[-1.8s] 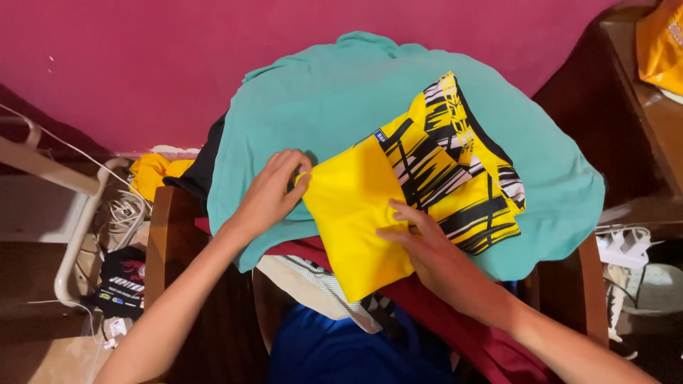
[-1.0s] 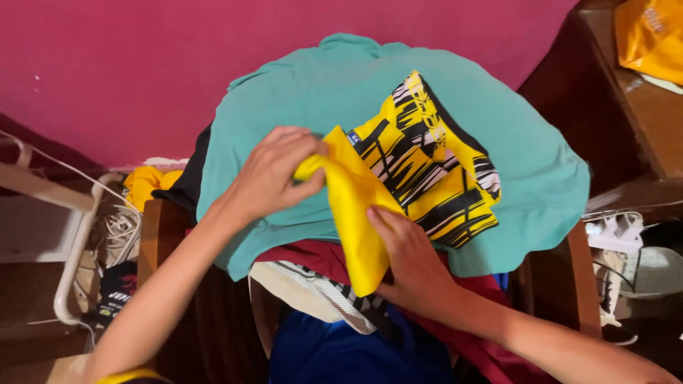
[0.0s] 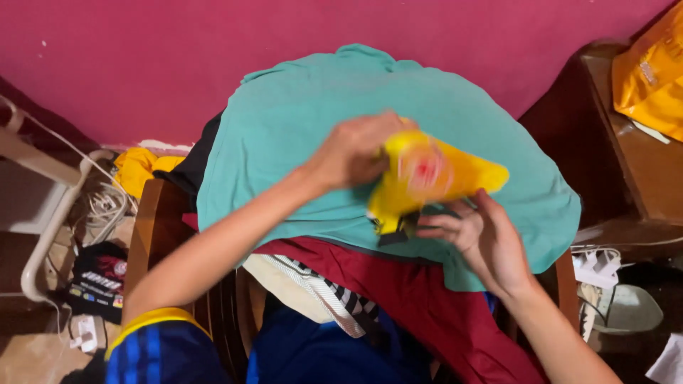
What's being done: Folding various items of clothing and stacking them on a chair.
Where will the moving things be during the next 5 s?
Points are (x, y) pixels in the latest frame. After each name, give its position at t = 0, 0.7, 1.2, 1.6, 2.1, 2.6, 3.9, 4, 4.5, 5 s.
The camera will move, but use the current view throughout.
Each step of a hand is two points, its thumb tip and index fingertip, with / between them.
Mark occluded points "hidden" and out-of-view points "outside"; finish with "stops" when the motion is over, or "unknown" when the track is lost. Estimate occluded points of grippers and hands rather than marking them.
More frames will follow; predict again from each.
yellow jersey with black pattern: (427, 179) (40, 264) (92, 303) stops
turquoise polo shirt: (384, 107) (384, 107) (338, 163) (338, 162) (345, 159) (367, 162) (370, 155) (375, 151) (369, 152) (363, 153)
left hand: (387, 153)/(407, 131) (22, 254)/outside (268, 252)/(269, 223) (232, 246)/(236, 232) (201, 231)/(210, 217) (200, 230)/(184, 218) (176, 166)/(172, 159) (203, 156)/(190, 149) (196, 168)/(189, 152) (185, 159)/(185, 146)
right hand: (481, 190)/(444, 181) (461, 282)/(490, 273) (555, 249)/(554, 253) (544, 239)/(535, 219) (575, 254)/(586, 239) (638, 293)/(631, 270) (610, 168)/(582, 174) (571, 172)/(565, 162) (543, 187)/(567, 183) (575, 170)/(590, 172)

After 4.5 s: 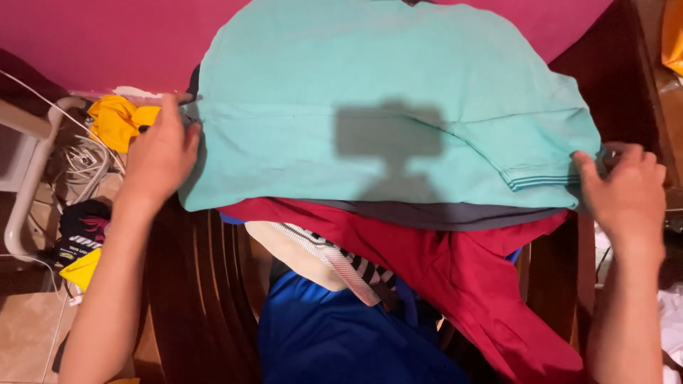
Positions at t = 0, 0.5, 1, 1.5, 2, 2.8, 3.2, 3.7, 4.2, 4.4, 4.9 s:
turquoise polo shirt: (395, 112) (389, 112) (390, 108) (392, 124) (396, 110) (396, 109) (397, 104) (408, 88) (407, 129) stops
left hand: (195, 127)/(184, 108) (181, 117)/(179, 101) (261, 24)/(251, 5) outside outside outside outside outside (206, 123)/(199, 112) (205, 130)/(204, 117) (217, 128)/(210, 109)
right hand: (582, 155)/(607, 151) (624, 138)/(640, 141) (582, 39)/(597, 33) (505, 21)/(509, 27) (512, 21)/(524, 38) outside/(548, 8) (550, 2)/(571, 1) outside (578, 112)/(593, 97) (582, 118)/(589, 103) (493, 120)/(490, 111)

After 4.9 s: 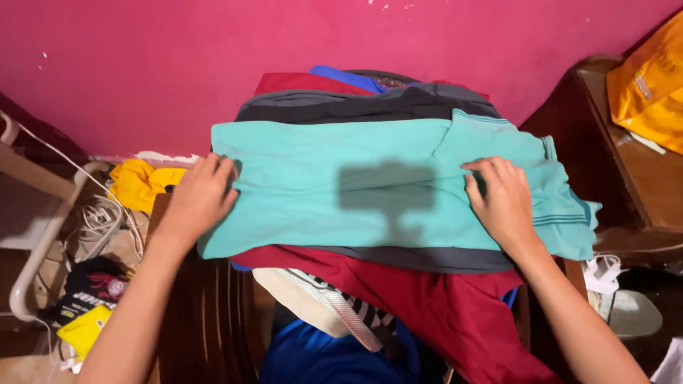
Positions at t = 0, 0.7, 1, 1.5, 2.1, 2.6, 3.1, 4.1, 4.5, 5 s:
turquoise polo shirt: (395, 185) (391, 185) (392, 186) (386, 185) (389, 183) (391, 182) (396, 182) (434, 184) (428, 182) (436, 181)
left hand: (232, 187)/(227, 171) (227, 149)/(219, 135) (224, 139)/(218, 130) (219, 137)/(207, 126) (215, 137)/(202, 114) (227, 166)/(219, 145) (226, 160)/(220, 141) (387, 180)/(381, 134) (363, 242)/(365, 226) (344, 240)/(348, 230)
right hand: (469, 175)/(466, 167) (481, 179)/(486, 176) (472, 174)/(477, 150) (434, 201)/(435, 166) (446, 190)/(435, 177) (452, 183)/(432, 171) (450, 190)/(435, 179) (446, 192)/(427, 172) (443, 193)/(426, 173) (358, 172)/(369, 138)

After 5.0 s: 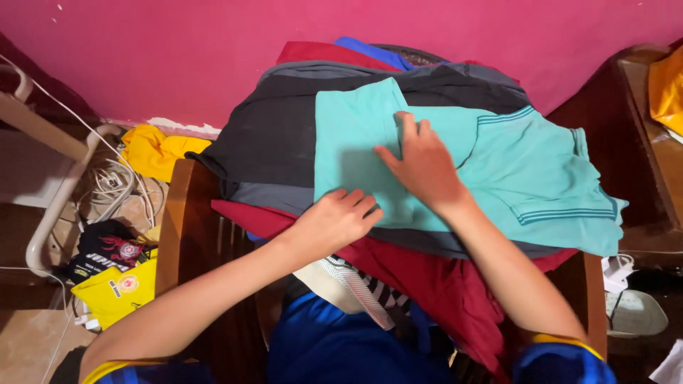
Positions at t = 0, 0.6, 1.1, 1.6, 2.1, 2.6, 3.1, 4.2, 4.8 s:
turquoise polo shirt: (464, 167) (467, 175) (458, 179) (459, 179) (430, 194) (437, 191) (441, 192) (458, 189) (450, 193)
left hand: (366, 222)/(371, 211) (343, 222)/(340, 192) (335, 180)/(321, 189) (351, 165)/(355, 168) (371, 197)/(369, 180) (331, 154)/(339, 141) (346, 120)/(345, 120) (369, 192)/(342, 191) (357, 179)/(339, 149)
right hand: (384, 153)/(399, 118) (397, 168)/(401, 146) (340, 240)/(360, 200) (373, 220)/(371, 173) (373, 242)/(363, 216) (397, 235)/(386, 216) (359, 282)/(351, 255) (438, 223)/(431, 197) (433, 243)/(416, 208)

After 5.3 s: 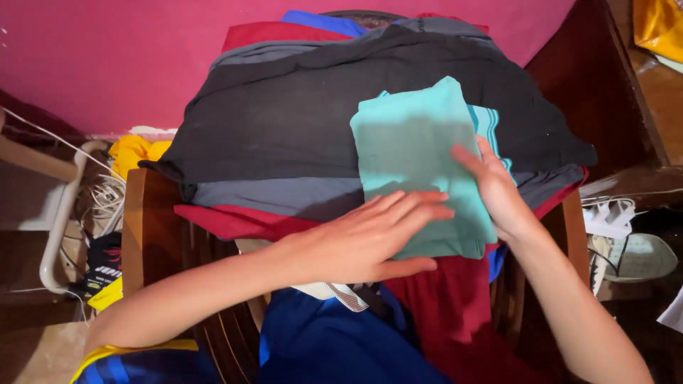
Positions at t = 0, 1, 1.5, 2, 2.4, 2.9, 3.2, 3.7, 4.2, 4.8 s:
turquoise polo shirt: (425, 169) (248, 148) (162, 230) (87, 301) stops
black trousers: (336, 112) (336, 112) (336, 112) (360, 116) (372, 113) (370, 108) (361, 109) (364, 90) (362, 103) (354, 108)
left hand: (429, 259)/(443, 212) (167, 65)/(126, 24) unknown
right hand: (460, 148)/(449, 134) (465, 156)/(473, 141) (511, 151)/(535, 128) (553, 153)/(566, 129) (527, 159)/(538, 129) (554, 162)/(556, 134) (565, 126)/(573, 119) (607, 69)/(615, 69) (574, 77)/(597, 80) (543, 81)/(556, 94)

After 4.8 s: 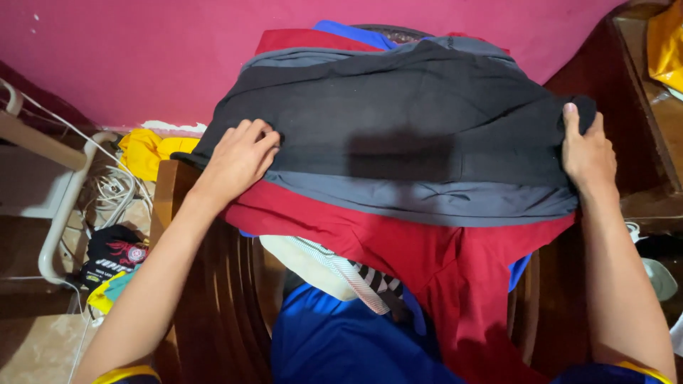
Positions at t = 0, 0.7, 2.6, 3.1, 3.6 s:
black trousers: (393, 117) (422, 117) (423, 124) (393, 135) (380, 126)
left hand: (276, 149)/(274, 145) (259, 110)/(259, 106) (165, 38)/(160, 13) (133, 24)/(129, 12) (201, 146)/(223, 122)

